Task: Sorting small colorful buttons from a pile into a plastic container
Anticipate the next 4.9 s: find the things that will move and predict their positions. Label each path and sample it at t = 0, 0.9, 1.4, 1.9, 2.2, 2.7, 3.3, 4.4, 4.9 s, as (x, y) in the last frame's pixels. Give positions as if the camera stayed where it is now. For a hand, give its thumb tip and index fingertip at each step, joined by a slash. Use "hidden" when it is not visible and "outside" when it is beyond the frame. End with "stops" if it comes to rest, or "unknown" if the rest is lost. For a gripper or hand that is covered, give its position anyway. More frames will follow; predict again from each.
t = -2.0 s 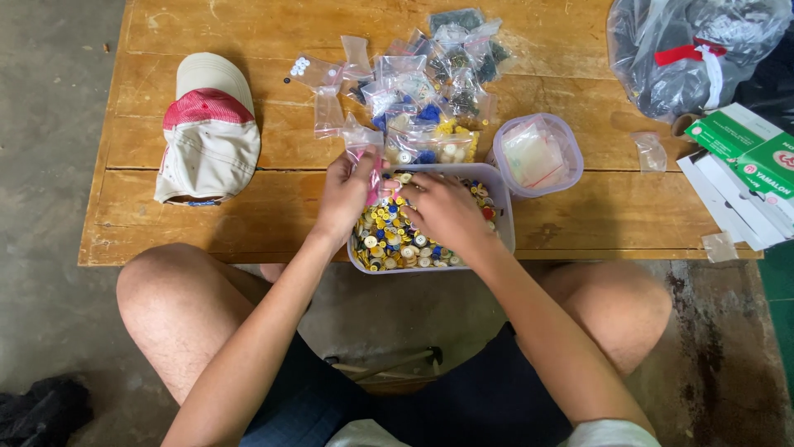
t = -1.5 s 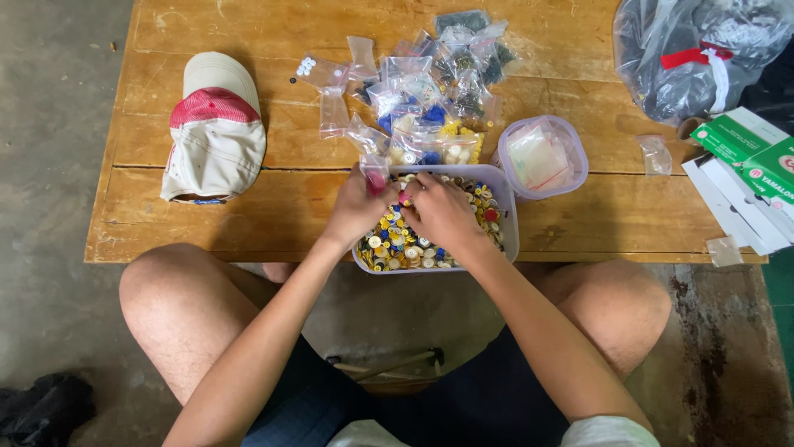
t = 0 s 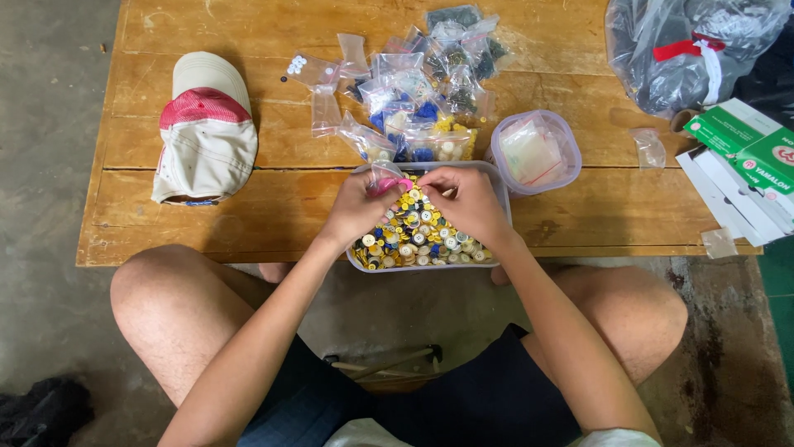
small clear bag of pink buttons: (386, 180) (381, 181) (382, 181) (386, 179) (384, 178) (395, 188) (393, 176) (405, 178) (390, 170)
pink button: hidden (408, 212) (410, 191) (411, 185) (411, 180) (423, 161) hidden hidden hidden
left hand: (403, 190)/(402, 187) (401, 182)/(403, 188) (400, 188)/(398, 196) (406, 188)/(404, 188) (411, 184)/(407, 182) (398, 153)/(409, 191) (413, 172)/(413, 170) (401, 169)/(403, 170) (384, 160)/(394, 160)
right hand: (424, 191)/(417, 181) (415, 209)/(415, 209) (418, 191)/(415, 187) (422, 183)/(411, 177) (417, 187)/(412, 176) (428, 165)/(424, 154) (419, 174)/(410, 163) (445, 161)/(430, 161) (429, 187)/(430, 186)

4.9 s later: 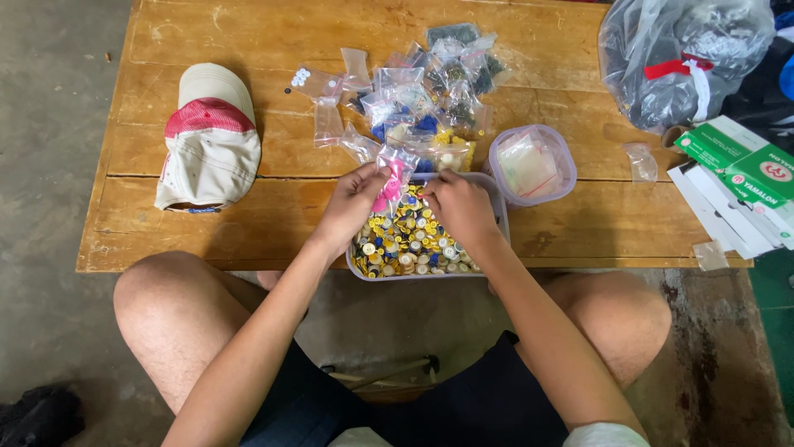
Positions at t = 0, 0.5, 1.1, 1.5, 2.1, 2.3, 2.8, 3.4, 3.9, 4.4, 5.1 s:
small clear bag of pink buttons: (392, 180) (391, 177) (401, 187) (406, 195) (403, 209) (405, 209) (399, 198) (385, 185) (383, 193) (398, 238) (393, 208)
left hand: (386, 170)/(395, 170) (383, 155)/(405, 163) (400, 172)/(417, 172) (407, 182)/(422, 180) (406, 183)/(424, 182) (409, 181)/(426, 182) (401, 173)/(416, 180) (393, 182)/(392, 176) (397, 205)/(395, 198) (395, 251)/(389, 249) (398, 217)/(403, 201)
right hand: (429, 197)/(430, 196) (427, 195)/(431, 193) (441, 168)/(438, 167) (430, 185)/(425, 179) (416, 199)/(417, 188) (422, 199)/(421, 194) (444, 174)/(448, 165) (414, 208)/(427, 211) (443, 201)/(422, 181) (410, 272)/(448, 215) (429, 218)/(441, 190)

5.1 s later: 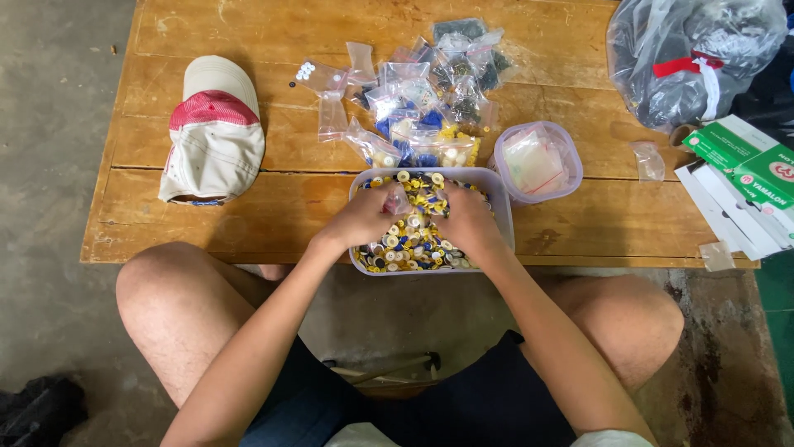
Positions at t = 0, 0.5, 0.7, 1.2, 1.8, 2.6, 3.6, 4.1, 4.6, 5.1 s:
small clear bag of pink buttons: (396, 201) (374, 173) (376, 169) (372, 167) (399, 192) (406, 195) (400, 193) stops
pink button: hidden hidden hidden (372, 242) (429, 178) (417, 187) (417, 185) (417, 186) (418, 179) (412, 183)
left hand: (400, 211)/(406, 195) (400, 178)/(387, 166) (400, 171)/(382, 162) (393, 159)/(383, 159) (418, 207)/(410, 178) (425, 213)/(420, 186) (414, 197)/(421, 188) (416, 196)/(422, 189) (416, 196)/(420, 185) (413, 195)/(420, 179)
right hand: (431, 213)/(444, 185) (422, 221)/(418, 197) (410, 223)/(408, 211) (377, 246)/(372, 241) (432, 186)/(430, 169) (430, 186)/(419, 184) (429, 186)/(419, 181) (425, 186)/(419, 178) (424, 186)/(418, 174) (442, 178)/(423, 171)

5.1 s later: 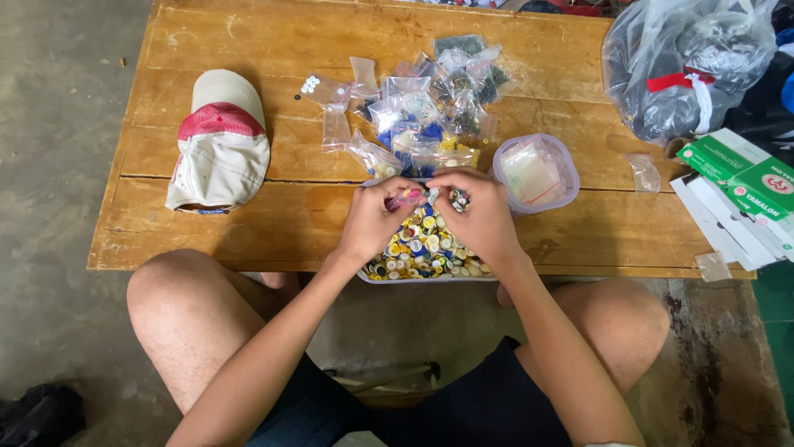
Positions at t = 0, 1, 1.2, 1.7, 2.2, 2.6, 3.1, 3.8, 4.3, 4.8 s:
small clear bag of pink buttons: (402, 200) (411, 206) (416, 209) (419, 211) (456, 158) (416, 153) (415, 160) stops
small clear zip bag: hidden hidden hidden hidden hidden hidden hidden (468, 180) (419, 201) (388, 173)
left hand: (415, 205)/(422, 190) (417, 216)/(423, 184) (422, 219)/(418, 201) (427, 201)/(435, 195) (416, 201)/(419, 193) (417, 234)/(421, 224) (407, 241)/(413, 206) (433, 201)/(431, 183) (420, 196)/(421, 192) (404, 182)/(409, 181)
right hand: (443, 189)/(425, 182) (425, 195)/(418, 192) (427, 199)/(429, 196) (433, 197)/(431, 185) (471, 149)/(471, 142) (436, 134)/(432, 127) (510, 166)/(529, 160) (482, 175)/(466, 163) (441, 200)/(440, 190) (457, 177)/(434, 172)

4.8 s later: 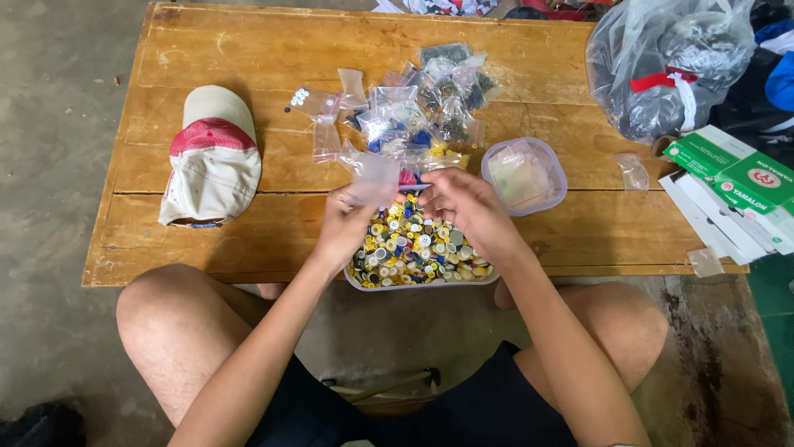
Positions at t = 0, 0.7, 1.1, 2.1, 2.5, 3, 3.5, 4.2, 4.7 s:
small clear zip bag: (375, 181) (407, 208) (388, 233) (391, 217) stops
left hand: (391, 190)/(396, 188) (390, 184)/(409, 197) (407, 207)/(418, 216) (406, 220)/(401, 209) (410, 223)/(403, 209) (409, 220)/(407, 214) (405, 226)/(399, 201) (405, 223)/(406, 195) (401, 224)/(402, 211)
right hand: (442, 183)/(420, 179) (421, 206)/(420, 203) (411, 223)/(418, 196) (418, 228)/(421, 215) (423, 224)/(429, 213) (417, 230)/(416, 223) (429, 224)/(419, 207) (426, 221)/(415, 205) (430, 221)/(430, 214)

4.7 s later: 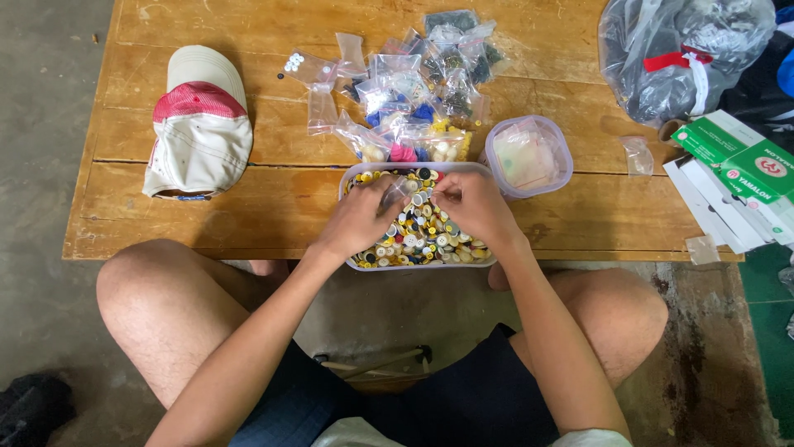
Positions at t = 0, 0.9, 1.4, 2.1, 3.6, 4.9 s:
small clear zip bag: (397, 194) (399, 192) (401, 195) (391, 209) (396, 217) (388, 197)
whitish button: (431, 192) (421, 183) (416, 185) hidden hidden hidden
left hand: (401, 203)/(403, 189) (405, 208)/(410, 172) (410, 214)/(415, 179) (401, 214)/(395, 202) (388, 243)/(399, 219) (393, 203)/(392, 188)
right hand: (432, 200)/(431, 193) (429, 192)/(424, 180) (424, 195)/(416, 179) (408, 250)/(411, 224) (423, 250)/(423, 243) (405, 229)/(403, 223)

